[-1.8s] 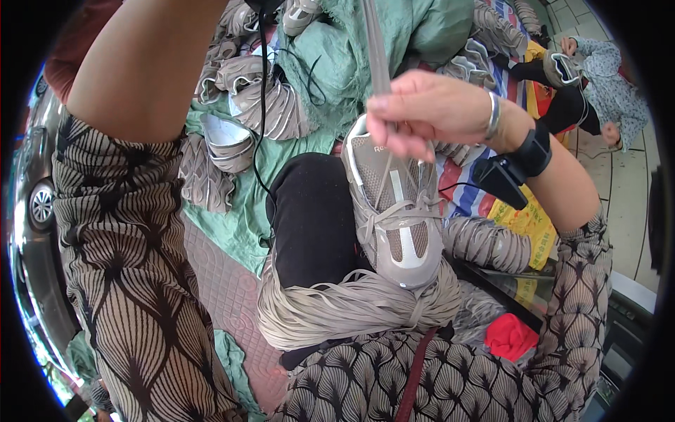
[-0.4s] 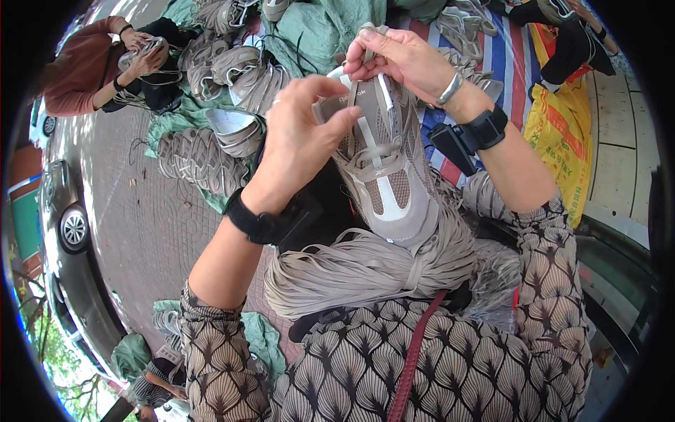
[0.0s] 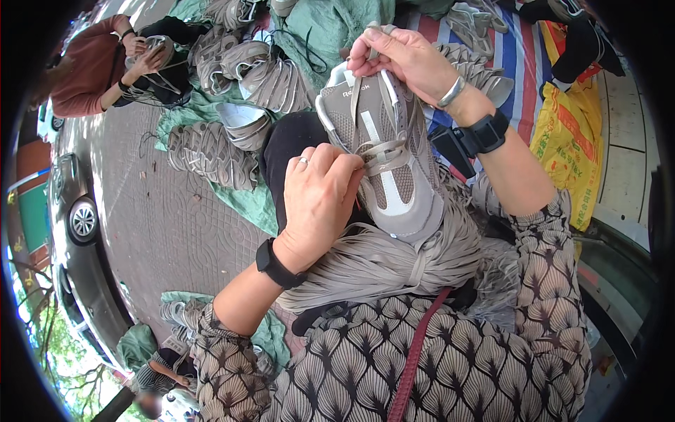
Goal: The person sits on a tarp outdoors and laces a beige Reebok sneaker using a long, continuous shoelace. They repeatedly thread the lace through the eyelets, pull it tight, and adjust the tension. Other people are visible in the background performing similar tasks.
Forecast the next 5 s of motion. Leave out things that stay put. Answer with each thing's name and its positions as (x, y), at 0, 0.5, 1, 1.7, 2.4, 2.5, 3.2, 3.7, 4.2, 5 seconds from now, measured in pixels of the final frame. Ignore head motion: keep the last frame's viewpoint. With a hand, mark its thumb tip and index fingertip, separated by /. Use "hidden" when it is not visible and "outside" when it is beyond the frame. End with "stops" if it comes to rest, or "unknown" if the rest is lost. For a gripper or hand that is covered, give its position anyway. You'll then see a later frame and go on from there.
beige Reebok sneaker: (382, 158) (388, 157) (396, 160) (387, 159) (389, 156) (383, 143) (379, 143) (392, 162) (388, 161) (387, 145)
flat beige shoelace: (374, 142) (384, 141) (361, 92) (383, 148) (390, 144) (386, 106) (359, 138) (386, 144) (385, 151) (359, 122)
left hand: (357, 175)/(358, 167) (374, 170)/(372, 160) (403, 154)/(402, 143) (357, 156)/(354, 148) (368, 156)/(379, 127) (392, 194)/(414, 167) (402, 214)/(417, 189) (357, 158)/(349, 150) (363, 164)/(355, 158) (346, 162)/(350, 149)
right hand: (370, 32)/(357, 58) (374, 34)/(359, 59) (371, 34)/(356, 58) (372, 31)/(354, 55) (371, 29)/(355, 53) (373, 20)/(357, 45) outside (335, 33)/(338, 60) (347, 55)/(344, 84) outside

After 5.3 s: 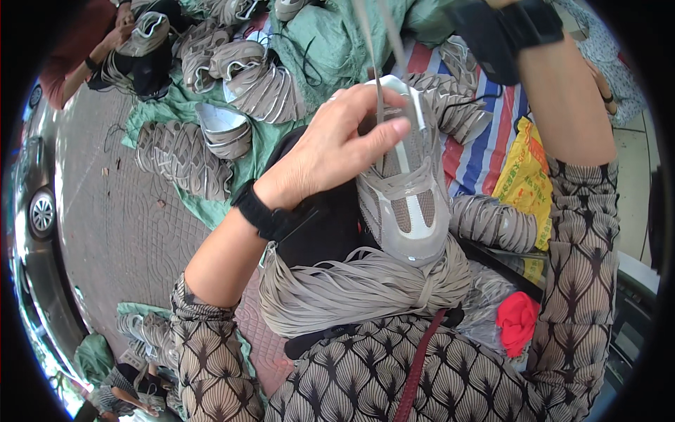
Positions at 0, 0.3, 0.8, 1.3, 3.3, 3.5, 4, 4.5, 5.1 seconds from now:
beige Reebok sneaker: (403, 177) (403, 177) (402, 180) (424, 203) (398, 176) stops
flat beige shoelace: (382, 116) (374, 138) (373, 150) (354, 96) (394, 167) (393, 166) (393, 166) (383, 171) (397, 168)
left hand: (404, 126)/(396, 113) (335, 50)/(365, 85) outside outside (350, 179)/(342, 186) (353, 180)/(341, 190) (363, 176)/(348, 182) (355, 188)/(356, 178) (342, 31)/(340, 38)
right hand: outside outside (417, 170)/(416, 156) (437, 92)/(425, 121) (440, 156)/(448, 162) (436, 159)/(444, 165) (426, 157)/(435, 158) (428, 170)/(427, 155) outside

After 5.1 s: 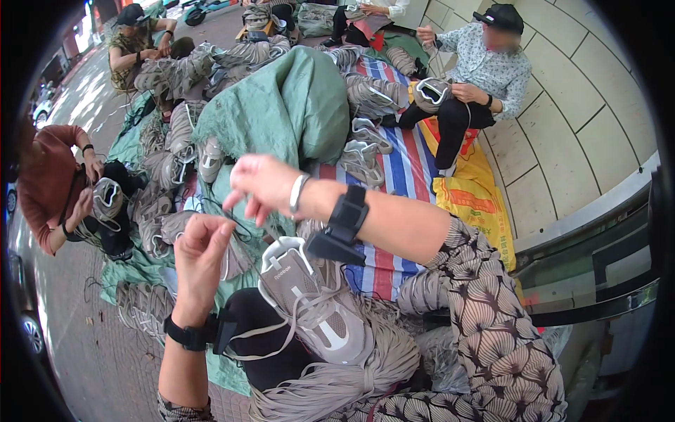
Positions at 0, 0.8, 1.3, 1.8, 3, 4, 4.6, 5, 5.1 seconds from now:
flat beige shoelace: (301, 306) (245, 239) (284, 281) (269, 246) (289, 255) (280, 264) (289, 302) (305, 293) (301, 296)
right hand: (236, 183)/(233, 190) (238, 233)/(246, 248) (244, 168)/(250, 190) (242, 168)/(247, 193) (260, 190)/(262, 211) (214, 179)/(225, 196) (329, 222)/(330, 243) (503, 145)/(507, 151) (508, 158)/(508, 160)

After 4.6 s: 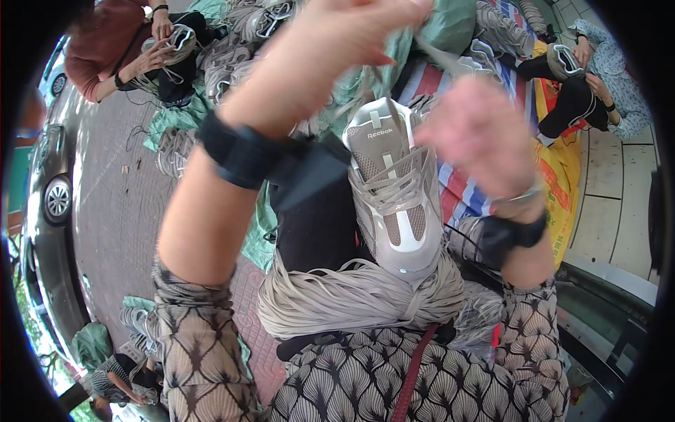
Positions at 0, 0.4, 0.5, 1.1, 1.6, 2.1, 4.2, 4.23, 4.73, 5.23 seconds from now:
flat beige shoelace: (392, 169) (397, 172) (388, 176) (385, 174) (384, 181) (388, 179) (397, 174) (396, 176) (379, 149) (391, 170)
left hand: outside/(394, 13) (106, 182)/(120, 174) (112, 220)/(123, 213) (317, 148)/(326, 135) (346, 192)/(342, 199) (356, 187)/(350, 191) (394, 11)/(400, 26) (411, 13)/(422, 30) outside (378, 171)/(370, 162)
right hand: (492, 94)/(483, 119) (613, 159)/(614, 167) (610, 174)/(609, 175) (431, 170)/(445, 189) (421, 166)/(435, 174) (423, 167)/(437, 173) outside outside (400, 19)/(391, 40) (406, 24)/(396, 44)

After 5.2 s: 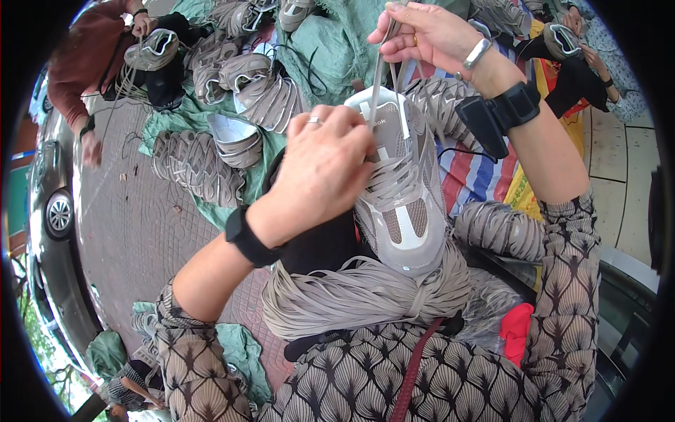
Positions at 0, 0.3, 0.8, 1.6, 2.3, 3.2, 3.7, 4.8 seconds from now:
flat beige shoelace: (386, 164) (374, 90) (386, 177) (372, 120) (370, 153) (384, 177) (372, 179) (372, 179)
left hand: (371, 166)/(362, 157) (406, 159)/(395, 152) (369, 169)/(385, 153) (401, 199)/(402, 199) (351, 141)/(350, 135) (452, 43)/(445, 72) (284, 63)/(306, 71) (316, 87)/(339, 103)
right hand: (391, 5)/(381, 27) (387, 5)/(379, 28) (393, 9)/(385, 33) (425, 54)/(414, 80) outside/(398, 10) outside/(423, 11) (409, 173)/(413, 167) (423, 152)/(418, 149)

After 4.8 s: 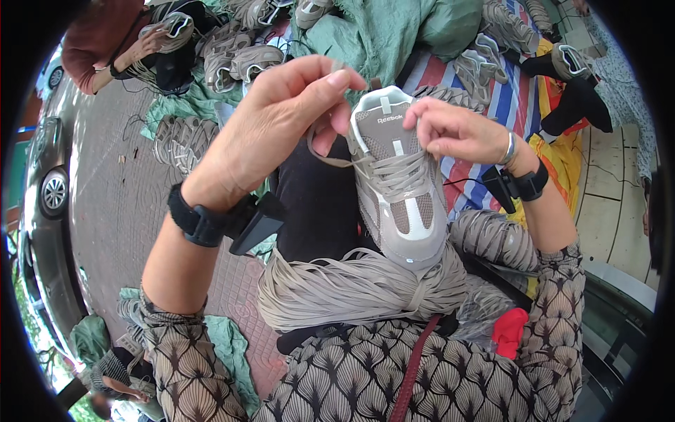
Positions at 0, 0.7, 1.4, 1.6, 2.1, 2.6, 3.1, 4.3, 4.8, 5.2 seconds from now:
flat beige shoelace: (385, 167) (449, 118) (379, 165) (376, 165) (392, 152) (397, 166) (388, 164) (391, 151) (402, 153) (341, 144)
left hand: (348, 70)/(365, 90) (403, 159)/(414, 156) (253, 166)/(256, 183) (226, 166)/(243, 158) (389, 110)/(370, 121) (387, 142)/(380, 144) (373, 149)/(370, 142) (390, 97)/(414, 90) (340, 107)/(330, 109) (231, 164)/(208, 182)
right hand: (432, 149)/(428, 146) (543, 49)/(527, 49) (481, 166)/(483, 187) (449, 168)/(456, 187) (424, 142)/(434, 165) (413, 124)/(412, 150) (419, 159)/(397, 151) (549, 175)/(549, 168) (515, 189)/(515, 184) (390, 138)/(376, 127)

